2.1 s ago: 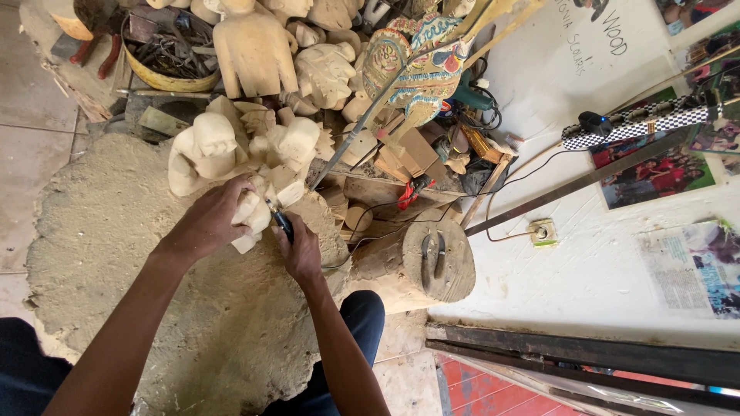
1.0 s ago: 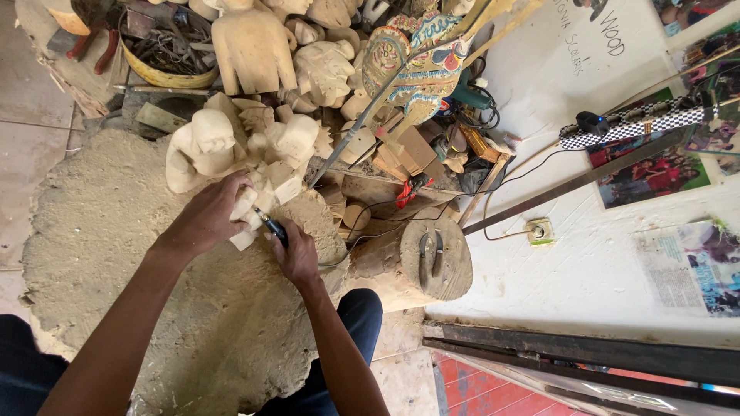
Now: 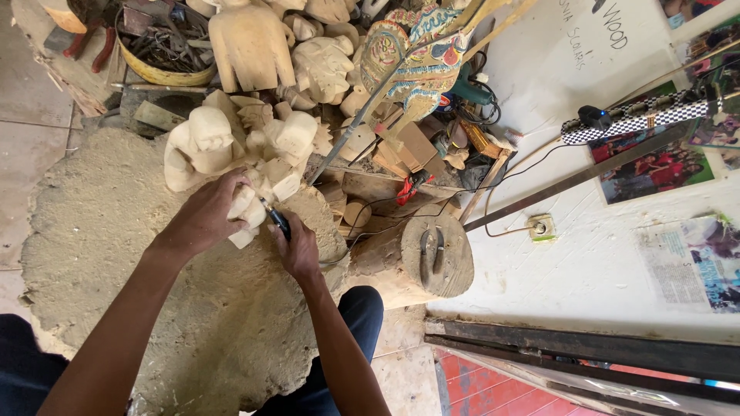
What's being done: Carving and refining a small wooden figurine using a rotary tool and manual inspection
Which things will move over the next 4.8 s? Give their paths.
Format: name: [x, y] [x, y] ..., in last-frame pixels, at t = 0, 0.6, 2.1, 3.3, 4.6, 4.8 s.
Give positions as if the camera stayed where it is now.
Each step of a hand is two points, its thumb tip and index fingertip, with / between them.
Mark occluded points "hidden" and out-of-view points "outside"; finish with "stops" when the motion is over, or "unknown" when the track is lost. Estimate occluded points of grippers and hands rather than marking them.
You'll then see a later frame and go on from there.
left hand: [245, 228]/[247, 188] [244, 226]/[245, 185] [241, 229]/[205, 187] [239, 206]/[229, 172] [229, 204]/[228, 193] [231, 204]/[230, 192]

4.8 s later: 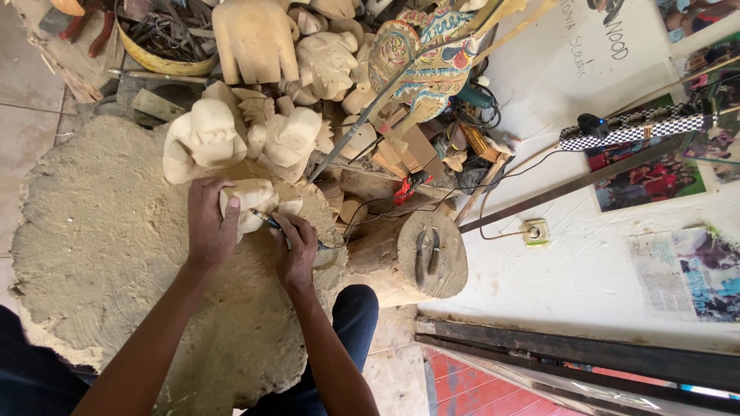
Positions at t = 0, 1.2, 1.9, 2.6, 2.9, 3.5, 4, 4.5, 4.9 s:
black and blue corded rotary tool: [280, 228] [288, 229] [289, 223] [289, 204] [289, 205] [288, 215] [286, 226] [271, 235] [276, 230]
left hand: [235, 198]/[233, 186] [248, 198]/[245, 183] [249, 195]/[248, 179] [249, 195]/[247, 178] [250, 194]/[247, 178] [250, 194]/[247, 177] [248, 195]/[245, 178] [238, 197]/[235, 182] [240, 197]/[235, 180]

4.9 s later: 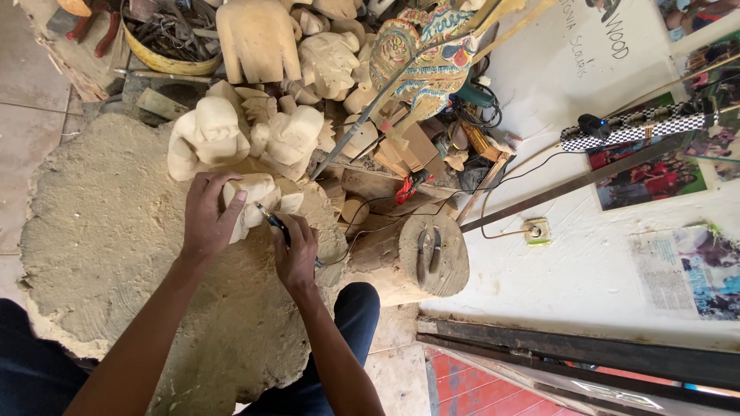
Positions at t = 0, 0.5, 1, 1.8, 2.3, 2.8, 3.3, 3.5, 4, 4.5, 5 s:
small pale wooden figurine: [250, 199] [253, 209] [255, 207] [258, 208] [260, 208] [260, 208] [259, 209] [262, 208] stops
black and blue corded rotary tool: [279, 225] [295, 224] [289, 224] [287, 226] [287, 223] [286, 227] [291, 217] [295, 217] [294, 216] [293, 218] [291, 224]
left hand: [243, 193]/[238, 176] [226, 188]/[222, 183] [234, 190]/[249, 173] [245, 187]/[246, 172] [248, 189]/[248, 174] [247, 189]/[248, 175] [244, 190]/[247, 175] [246, 192]/[251, 177] [256, 199]/[261, 184] stops
right hand: [273, 226]/[276, 215] [293, 222]/[294, 213] [284, 222]/[285, 215] [282, 223]/[282, 216] [283, 221]/[285, 213] [282, 225]/[284, 216] [287, 218]/[290, 209] [291, 216]/[293, 207] [289, 214]/[292, 207] [289, 216]/[291, 209] [287, 221]/[289, 215]

